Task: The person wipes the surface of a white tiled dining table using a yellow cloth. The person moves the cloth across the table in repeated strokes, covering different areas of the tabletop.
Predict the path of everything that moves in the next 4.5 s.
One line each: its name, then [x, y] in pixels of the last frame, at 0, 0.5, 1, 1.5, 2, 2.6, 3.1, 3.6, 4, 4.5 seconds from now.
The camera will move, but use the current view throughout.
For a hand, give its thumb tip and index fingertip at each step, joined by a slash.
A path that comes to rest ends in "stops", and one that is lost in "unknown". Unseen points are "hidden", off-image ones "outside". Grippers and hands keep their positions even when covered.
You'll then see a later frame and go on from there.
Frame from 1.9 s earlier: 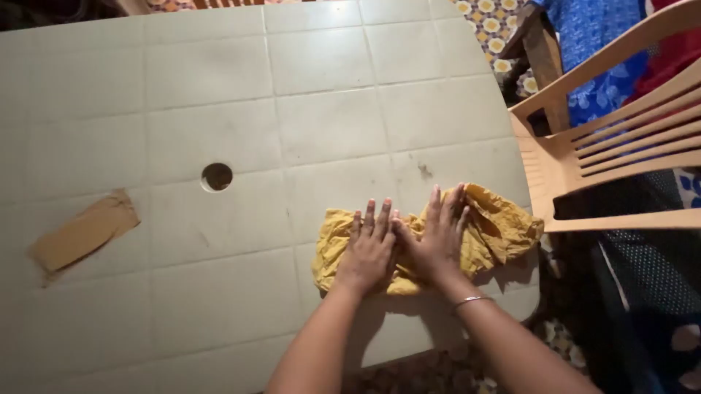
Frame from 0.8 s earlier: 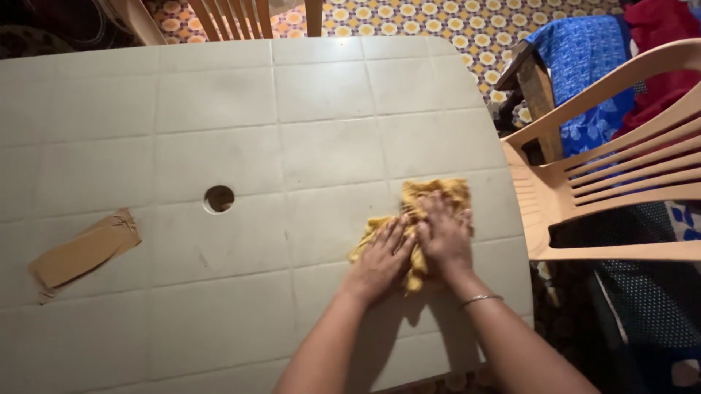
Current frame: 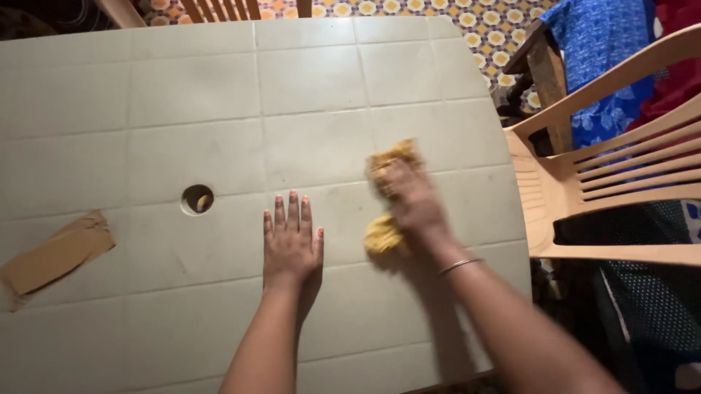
yellow cloth: [392, 199] [372, 176] [491, 180] [363, 188] [481, 223] [465, 129] [398, 166] [423, 168] [406, 153] [355, 259]
left hand: [319, 231]/[303, 197] [321, 228]/[305, 194] [322, 226]/[303, 192] [322, 229]/[302, 194] [325, 221]/[299, 186] [345, 170]/[304, 149] [332, 172]/[307, 148] [329, 173]/[303, 148] stops
right hand: [397, 196]/[389, 168] [346, 211]/[346, 179] [505, 158]/[509, 136] [367, 203]/[360, 169] [477, 224]/[496, 200] [449, 117]/[466, 94] [401, 169]/[390, 144] [404, 180]/[408, 151] [409, 138]/[412, 109] [377, 283]/[356, 253]

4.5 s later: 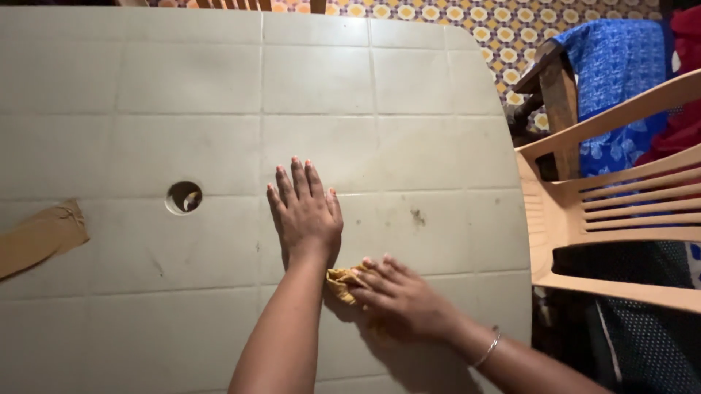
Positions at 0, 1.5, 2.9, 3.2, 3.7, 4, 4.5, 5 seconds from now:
yellow cloth: [353, 287] [368, 261] [361, 192] [503, 182] [451, 113] [329, 138] [500, 158] [497, 270]
left hand: [331, 193]/[305, 162] [330, 224]/[318, 189] [335, 231]/[321, 190] [336, 220]/[315, 184] [340, 213]/[317, 176] [338, 218]/[314, 177] [342, 212]/[317, 174] [336, 204]/[304, 173]
right hand: [375, 315]/[354, 280] [379, 269]/[372, 241] [342, 230]/[340, 194] [504, 182]/[513, 162] [431, 127]/[436, 118] [316, 169]/[312, 138] [504, 153]/[519, 136] [464, 286]/[503, 252]

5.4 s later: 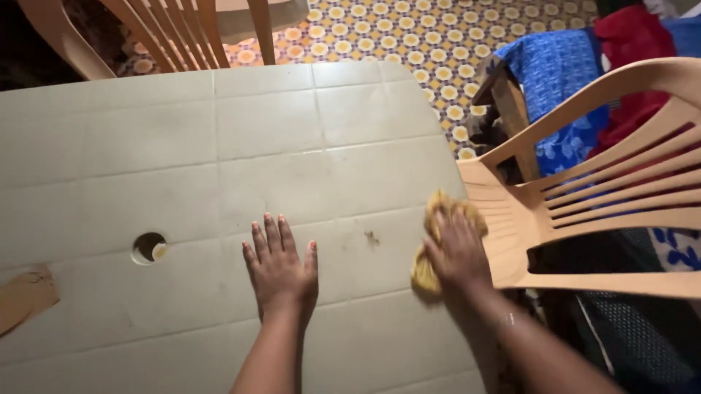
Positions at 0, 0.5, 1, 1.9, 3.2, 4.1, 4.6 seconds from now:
yellow cloth: [444, 235] [451, 248] [434, 203] [486, 264] hidden [330, 233] [355, 269]
left hand: [311, 245]/[277, 218] [311, 243]/[276, 217] [307, 243]/[272, 215] [301, 265]/[274, 232] [300, 275]/[284, 242] [279, 302]/[271, 263] [276, 302]/[273, 266]
right hand: [426, 243]/[439, 212] [429, 289]/[441, 239] [411, 216]/[419, 185] [477, 275]/[486, 256] outside/[274, 388] [312, 266]/[319, 236] [358, 302]/[354, 283]

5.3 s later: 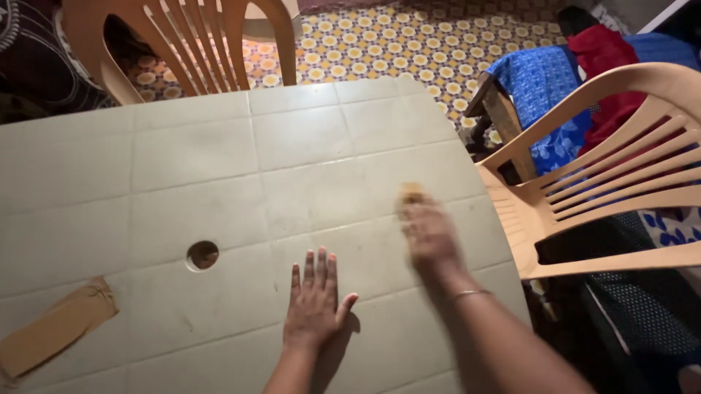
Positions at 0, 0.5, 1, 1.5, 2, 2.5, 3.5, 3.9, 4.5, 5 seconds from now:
yellow cloth: [412, 199] [381, 174] [435, 160] [459, 157] [444, 108] [317, 75] [365, 67] [273, 110] [409, 88] [324, 128]
left hand: [355, 294]/[328, 254] [350, 290]/[326, 252] [341, 286]/[316, 255] [345, 232]/[317, 198] [340, 206]/[311, 172] [336, 209]/[306, 172] [265, 147]/[239, 124] [258, 152]/[237, 129] stops
right hand: [410, 222]/[409, 208] [367, 191]/[374, 171] [432, 171]/[432, 161] [454, 168]/[458, 148] [437, 113]/[447, 98] [309, 100]/[308, 81] [359, 77]/[362, 66] [285, 135]/[271, 114] [398, 98]/[409, 92] [331, 151]/[319, 138]

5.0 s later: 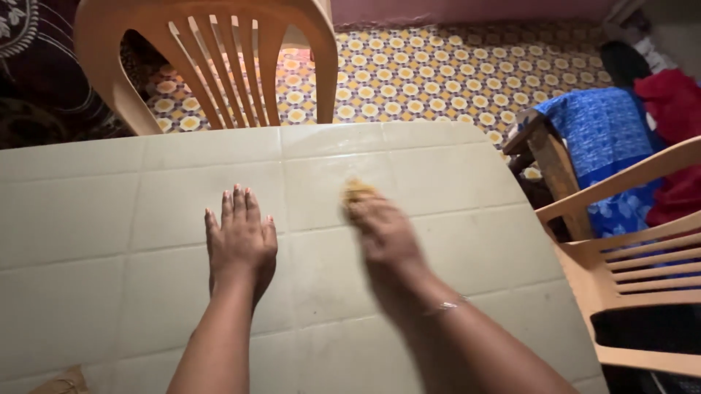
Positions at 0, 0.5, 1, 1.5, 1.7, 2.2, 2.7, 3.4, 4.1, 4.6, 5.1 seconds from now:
yellow cloth: [359, 197] [400, 186] [424, 219] [372, 188] [291, 229] [498, 189] [291, 205] [387, 198] [474, 184] [276, 354] [332, 185]
right hand: [366, 227]/[352, 210] [399, 205]/[394, 196] [433, 245]/[422, 232] [364, 213]/[367, 187] [285, 285]/[281, 241] [491, 210]/[494, 191] [286, 250]/[284, 211] [385, 230]/[387, 209] [462, 204]/[467, 183] [308, 390]/[283, 373] [339, 212]/[335, 188]

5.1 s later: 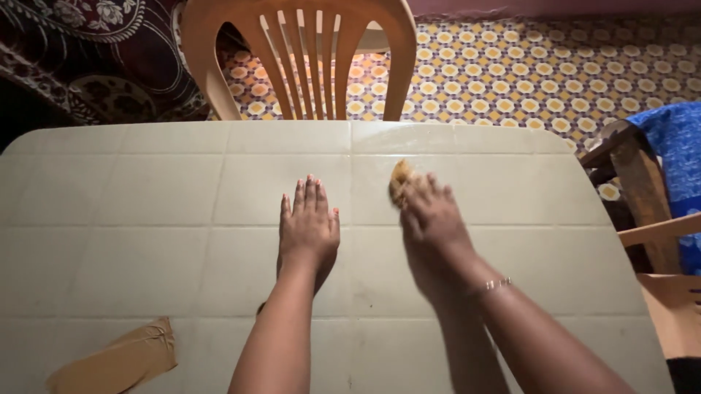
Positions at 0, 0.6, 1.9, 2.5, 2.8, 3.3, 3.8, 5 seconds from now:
yellow cloth: [403, 184] [367, 270] [487, 129] [434, 124] [561, 157] [636, 288] [550, 274] outside
left hand: [333, 211]/[317, 182] [332, 210]/[316, 180] [333, 215]/[316, 184] [333, 214]/[315, 182] [335, 212]/[318, 181] [338, 213]/[319, 182] [378, 274]/[347, 240] [425, 391]/[393, 350]
right hand: [407, 212]/[405, 188] [383, 309]/[369, 282] [468, 135]/[469, 137] [426, 141]/[430, 123] [541, 172]/[557, 156] [610, 306]/[639, 286] [520, 295]/[522, 277] outside

